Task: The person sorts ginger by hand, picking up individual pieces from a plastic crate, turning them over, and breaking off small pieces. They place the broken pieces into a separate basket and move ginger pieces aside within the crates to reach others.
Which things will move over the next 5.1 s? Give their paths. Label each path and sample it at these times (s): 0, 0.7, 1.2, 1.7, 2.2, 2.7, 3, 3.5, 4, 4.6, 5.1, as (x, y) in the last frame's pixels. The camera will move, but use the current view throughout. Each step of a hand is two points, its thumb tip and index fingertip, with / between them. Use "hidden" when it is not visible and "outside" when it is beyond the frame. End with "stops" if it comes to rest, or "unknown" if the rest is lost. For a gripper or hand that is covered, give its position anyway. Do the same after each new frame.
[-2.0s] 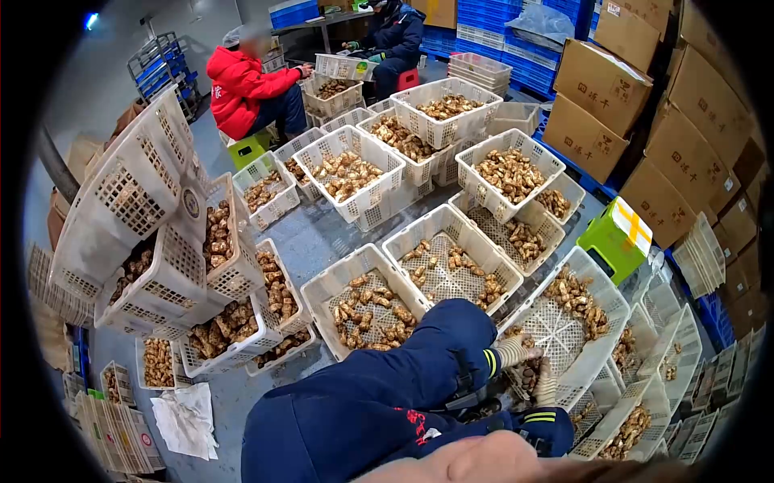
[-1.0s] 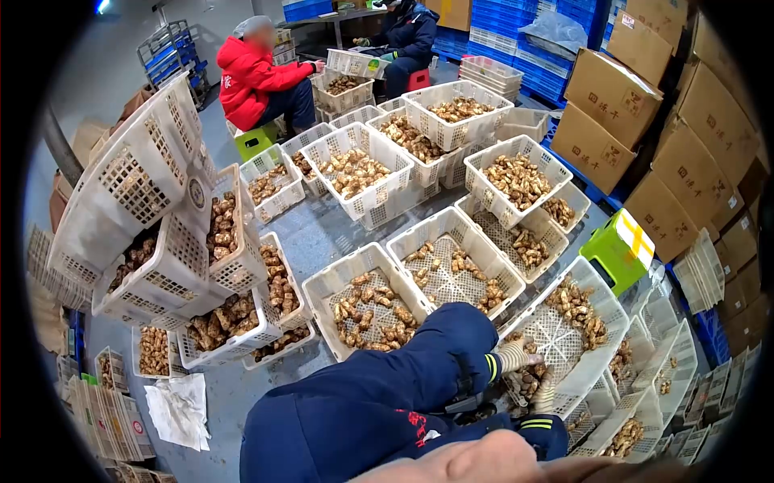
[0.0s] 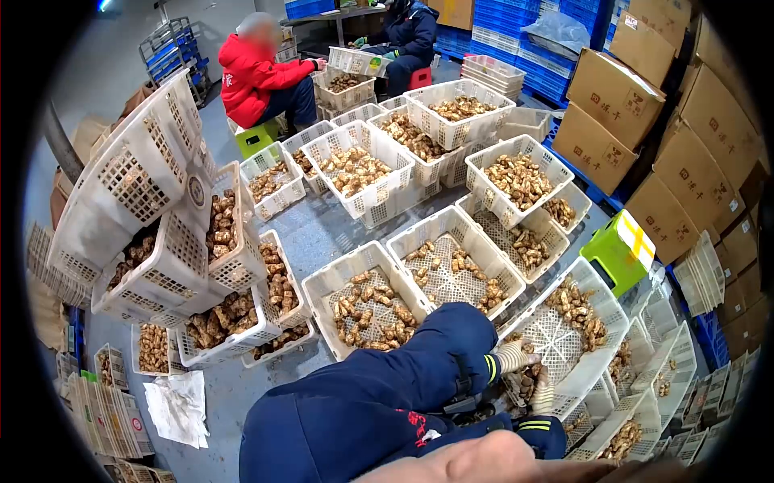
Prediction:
brown knobby ginger piece: (528, 379) (528, 379) (528, 380) (545, 371) (600, 401) (579, 457) (575, 457) (536, 479) hidden hidden hidden
plump tan ginger piece: hidden hidden hidden hidden (528, 346) (530, 351) (531, 353) (532, 354) (535, 361) (537, 349) (531, 350)
dark-capped ginger piece: hidden hidden hidden hidden hidden hidden hidden hidden (572, 452) (570, 373) (549, 351)
left hand: (540, 357)/(530, 342) (541, 357)/(530, 343) (539, 359)/(530, 345) (537, 355)/(531, 339) (533, 354)/(529, 342) (537, 359)/(532, 349) (539, 360)/(534, 352) (538, 357)/(538, 351) (549, 344)/(551, 348) (539, 321)/(559, 334) (538, 321)/(553, 335)
right hand: (547, 365)/(531, 371) (547, 384)/(530, 389) (546, 365)/(530, 368) (559, 368)/(551, 360) (606, 406)/(590, 402) (573, 459)/(578, 462) (570, 460)/(575, 463) (533, 480)/outside (595, 460)/(588, 442) (585, 361)/(584, 346) (546, 363)/(556, 348)

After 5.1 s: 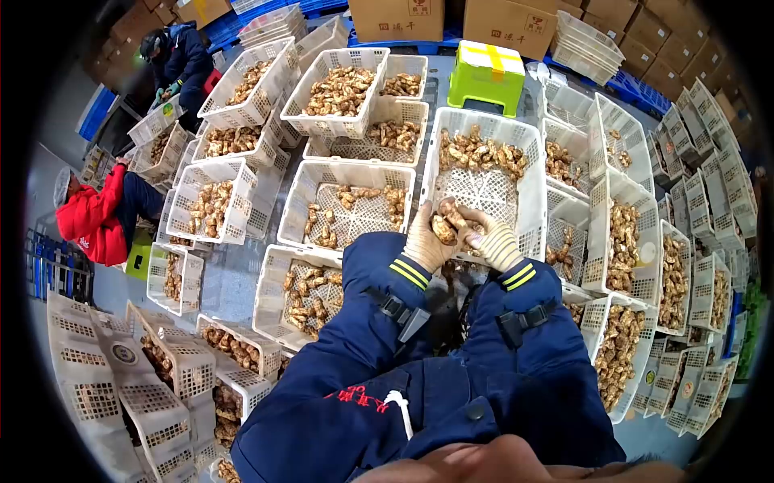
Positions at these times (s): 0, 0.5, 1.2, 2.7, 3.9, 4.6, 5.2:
plump tan ginger piece: (443, 229) (433, 233) (429, 211) (452, 234) (451, 249) (447, 251) (455, 250)
dark-capped ginger piece: (457, 219) (472, 222) (457, 198) (589, 312) hidden hidden hidden
left hand: (425, 201)/(453, 200) (427, 211)/(434, 215) (392, 199)/(421, 189) (437, 212)/(454, 220) (463, 235)/(465, 226) (454, 233)/(455, 235) (462, 232)/(464, 233)
right hand: (463, 233)/(464, 210) (475, 213)/(466, 213) (446, 182)/(442, 179) (598, 302)/(592, 302) (562, 343)/(558, 341) (558, 325)/(566, 324) (566, 279)/(567, 277)

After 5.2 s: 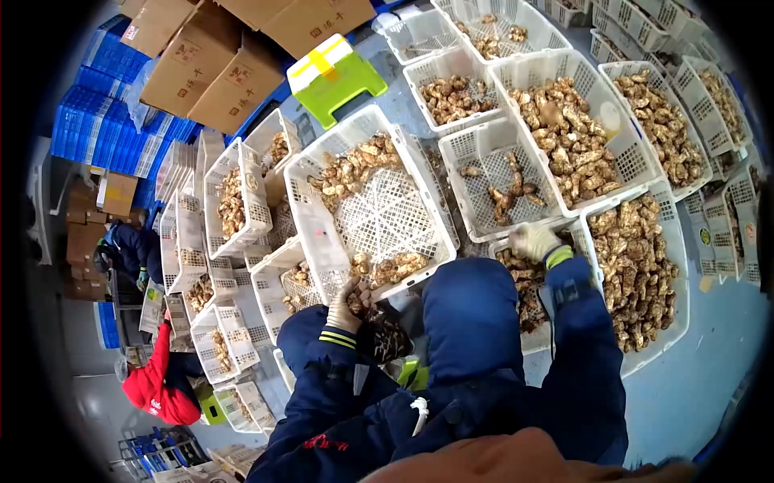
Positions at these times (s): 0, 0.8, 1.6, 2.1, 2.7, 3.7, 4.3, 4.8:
plump tan ginger piece: (357, 301) (289, 262) (303, 244) (299, 242) (284, 228) hidden hidden hidden
left hand: (351, 281)/(358, 277) (274, 246)/(280, 246) (288, 227)/(298, 218) (284, 228)/(291, 220) (277, 226)/(291, 214) (310, 224)/(313, 211) (310, 224)/(315, 213) (289, 227)/(296, 220)
right hand: (512, 234)/(518, 226) (390, 173)/(399, 161) (365, 183)/(365, 172) (361, 154)/(361, 140) (294, 215)/(300, 192) (329, 229)/(341, 227) (334, 229)/(347, 232) (332, 222)/(343, 231)

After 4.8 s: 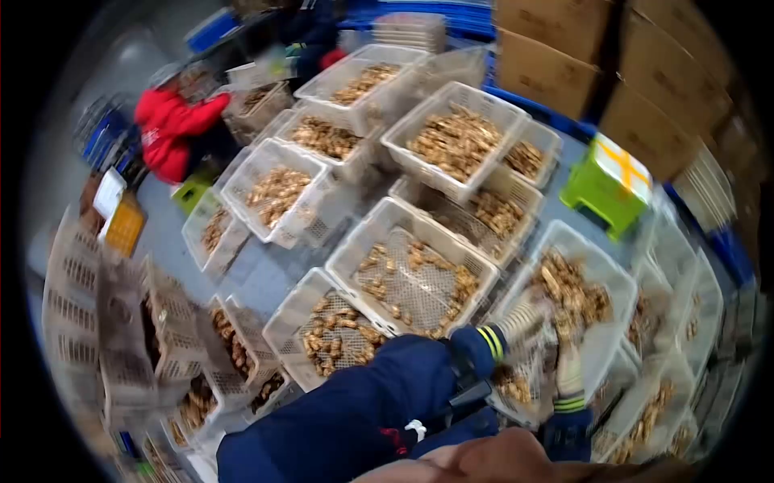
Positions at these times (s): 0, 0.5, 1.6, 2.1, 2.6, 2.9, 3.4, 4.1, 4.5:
plump tan ginger piece: hidden (511, 278) (492, 264) (492, 264) (498, 266) (502, 272) (528, 292) (530, 284) (526, 281)
small tan ginger piece: hidden hidden (565, 320) (565, 320) (565, 322) (564, 319) (551, 288) (540, 275) (534, 269)
left hand: (548, 303)/(543, 292) (516, 254)/(505, 246) (492, 242)/(488, 230) (492, 242)/(488, 229) (498, 244)/(496, 232) (509, 246)/(508, 236) (519, 247)/(540, 260) (530, 251)/(540, 259) (521, 246)/(531, 257)
right hand: (565, 343)/(552, 348) (567, 321)/(544, 331) (548, 347)/(554, 339) (559, 330)/(574, 323) (574, 326)/(573, 323) (578, 321)/(566, 316) (561, 303)/(562, 287) (544, 291)/(549, 275) (548, 285)/(542, 272)

